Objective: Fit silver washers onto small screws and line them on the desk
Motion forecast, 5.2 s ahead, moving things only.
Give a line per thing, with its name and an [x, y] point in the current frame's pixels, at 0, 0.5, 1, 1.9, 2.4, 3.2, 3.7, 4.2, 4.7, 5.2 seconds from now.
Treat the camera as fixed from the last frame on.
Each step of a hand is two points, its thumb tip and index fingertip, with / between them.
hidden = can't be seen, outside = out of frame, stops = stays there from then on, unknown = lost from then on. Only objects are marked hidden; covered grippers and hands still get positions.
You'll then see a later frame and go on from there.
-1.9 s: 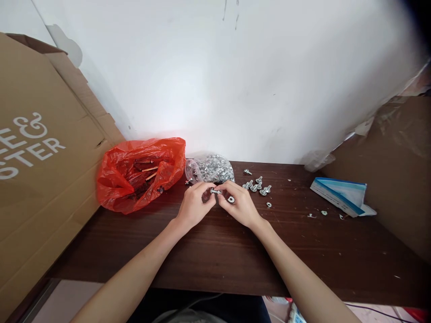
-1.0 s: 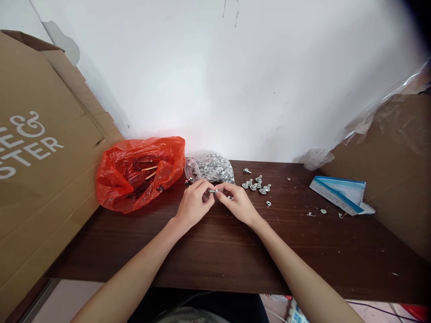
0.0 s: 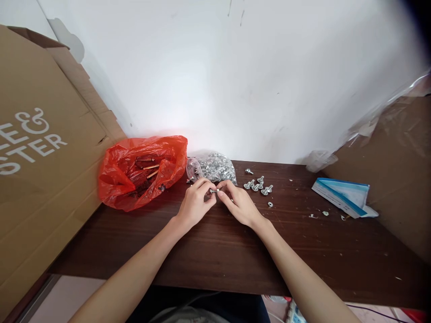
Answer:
left hand: [213, 194]/[218, 192] [213, 194]/[218, 193] [214, 194]/[218, 194] [217, 187]/[217, 183] stops

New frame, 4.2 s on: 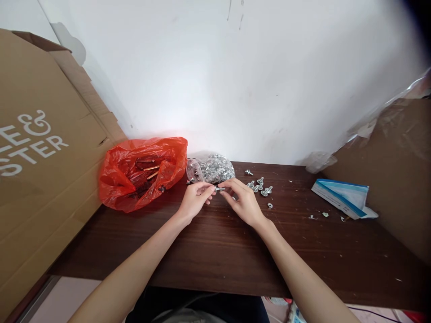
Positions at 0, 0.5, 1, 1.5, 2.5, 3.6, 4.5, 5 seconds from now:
left hand: [216, 188]/[216, 188] [217, 189]/[217, 186] [218, 190]/[217, 186] [216, 185]/[215, 186] [214, 181]/[218, 197] [211, 180]/[214, 193] [218, 194]/[218, 185] [219, 195]/[220, 185]

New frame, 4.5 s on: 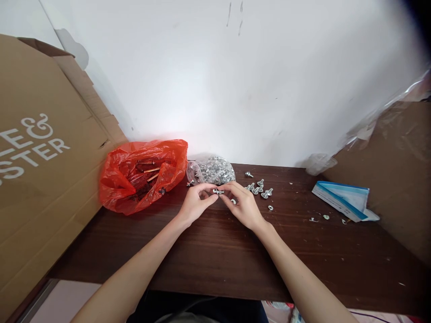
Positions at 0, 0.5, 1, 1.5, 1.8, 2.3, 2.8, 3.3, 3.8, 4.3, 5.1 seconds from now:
left hand: [218, 196]/[219, 187] [220, 197]/[220, 187] [213, 197]/[215, 195] [213, 196]/[215, 193] [213, 196]/[216, 194] [215, 199]/[218, 197] [216, 199]/[217, 196] [214, 198]/[217, 196] [218, 193]/[218, 185] stops
right hand: [223, 195]/[217, 190] [221, 196]/[214, 192] [219, 197]/[212, 193] [220, 196]/[215, 191] [219, 196]/[218, 193] [219, 195]/[218, 198] [218, 196]/[218, 195] [219, 196]/[217, 198] [224, 186]/[222, 200] [221, 190]/[220, 196] [221, 191]/[219, 196]

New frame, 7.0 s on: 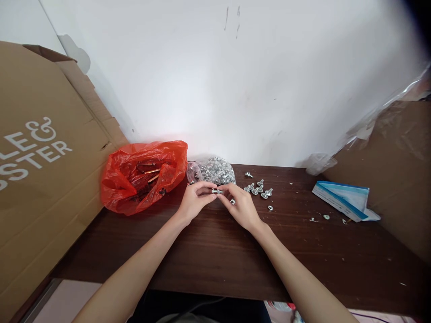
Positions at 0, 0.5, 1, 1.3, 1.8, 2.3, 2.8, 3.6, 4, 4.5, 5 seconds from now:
right hand: [220, 195]/[217, 190] [221, 194]/[218, 190] [222, 196]/[218, 192] [220, 198]/[218, 196] [219, 198]/[216, 196] [218, 200]/[215, 196] [220, 196]/[216, 192] [220, 195]/[218, 191] [221, 193]/[221, 199] [223, 192]/[225, 205] [221, 193]/[222, 200]

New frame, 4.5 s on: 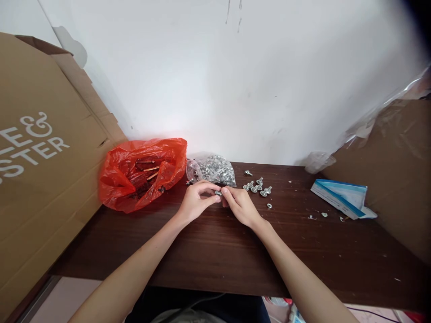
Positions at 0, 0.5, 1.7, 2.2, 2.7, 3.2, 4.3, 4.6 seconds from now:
left hand: [221, 197]/[222, 190] [220, 195]/[220, 188] [220, 197]/[220, 189] [220, 197]/[221, 189] [220, 192]/[218, 184] stops
right hand: [222, 190]/[224, 203] [220, 191]/[221, 197] [220, 191]/[220, 198] [220, 191]/[221, 200] [220, 190]/[218, 192] [220, 192]/[219, 187] stops

